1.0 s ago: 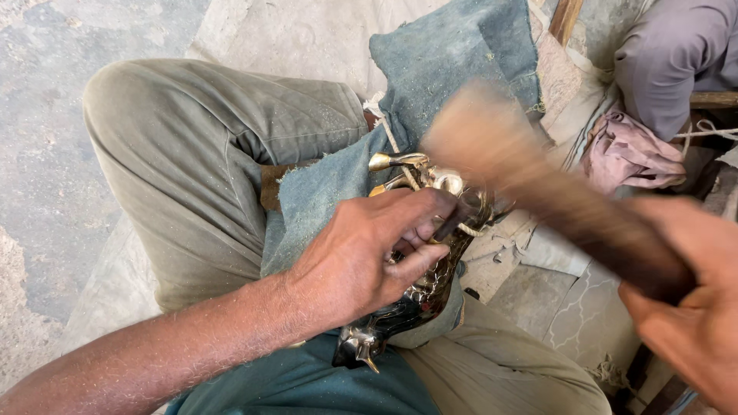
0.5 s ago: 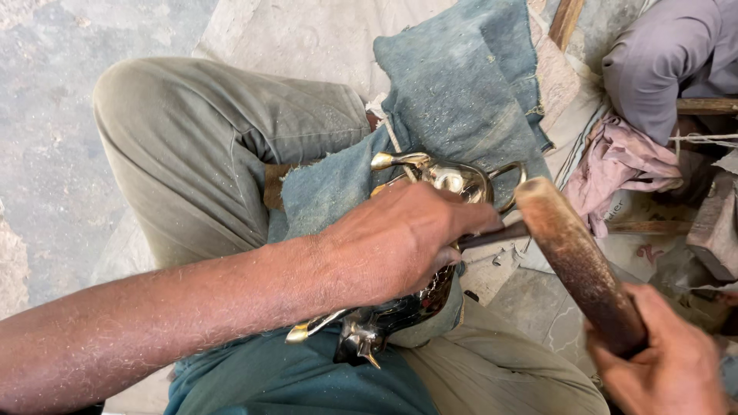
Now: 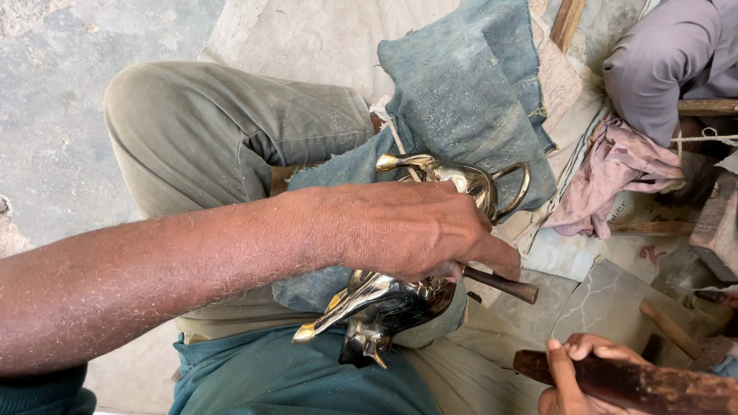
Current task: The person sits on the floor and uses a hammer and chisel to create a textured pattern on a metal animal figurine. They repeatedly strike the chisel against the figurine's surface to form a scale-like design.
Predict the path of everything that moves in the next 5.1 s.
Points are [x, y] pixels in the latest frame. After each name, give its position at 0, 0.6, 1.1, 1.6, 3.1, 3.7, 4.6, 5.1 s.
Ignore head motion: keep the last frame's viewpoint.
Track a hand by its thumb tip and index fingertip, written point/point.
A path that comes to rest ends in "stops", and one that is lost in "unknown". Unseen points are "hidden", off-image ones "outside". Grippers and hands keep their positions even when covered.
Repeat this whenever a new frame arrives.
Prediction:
wooden mallet stick: [634, 384] [605, 396] [575, 365] [617, 397] [696, 116] [557, 165] [611, 205] [611, 270]
dark metal chisel: [496, 282] [515, 277] [502, 291] [498, 308] [427, 209] [427, 207] [471, 220] [488, 235]
left hand: [459, 283]/[527, 275] [480, 274]/[539, 272] [471, 272]/[532, 283] [487, 280]/[511, 296] [433, 248]/[419, 219] [437, 245]/[417, 218] [451, 252]/[473, 207] [454, 258]/[494, 219]
right hand: [582, 350]/[589, 344] [531, 343]/[556, 350] [533, 347]/[549, 353] [554, 352]/[572, 359] [620, 228]/[625, 179] [626, 233]/[628, 188] [592, 279]/[613, 248] [546, 316]/[561, 306]

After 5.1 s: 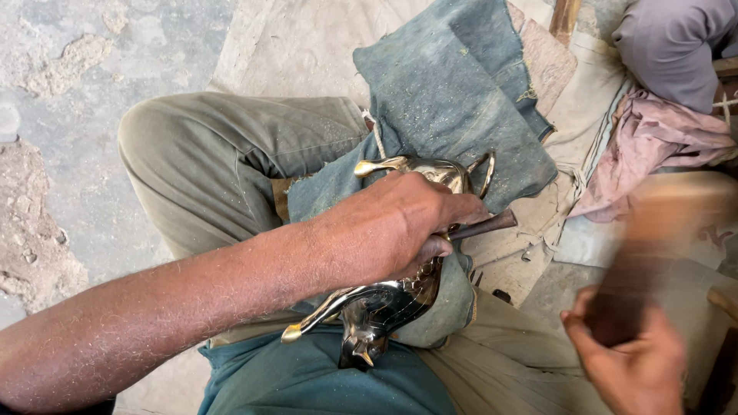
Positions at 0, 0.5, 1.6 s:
wooden mallet stick: [640, 256] [659, 290] [611, 387]
dark metal chisel: [479, 227] [473, 235] [464, 286]
left hand: [446, 253]/[484, 210] [442, 261]/[491, 223] [438, 287]/[491, 291]
right hand: [571, 311]/[586, 300] [559, 322]/[579, 310] [565, 339]/[585, 343]

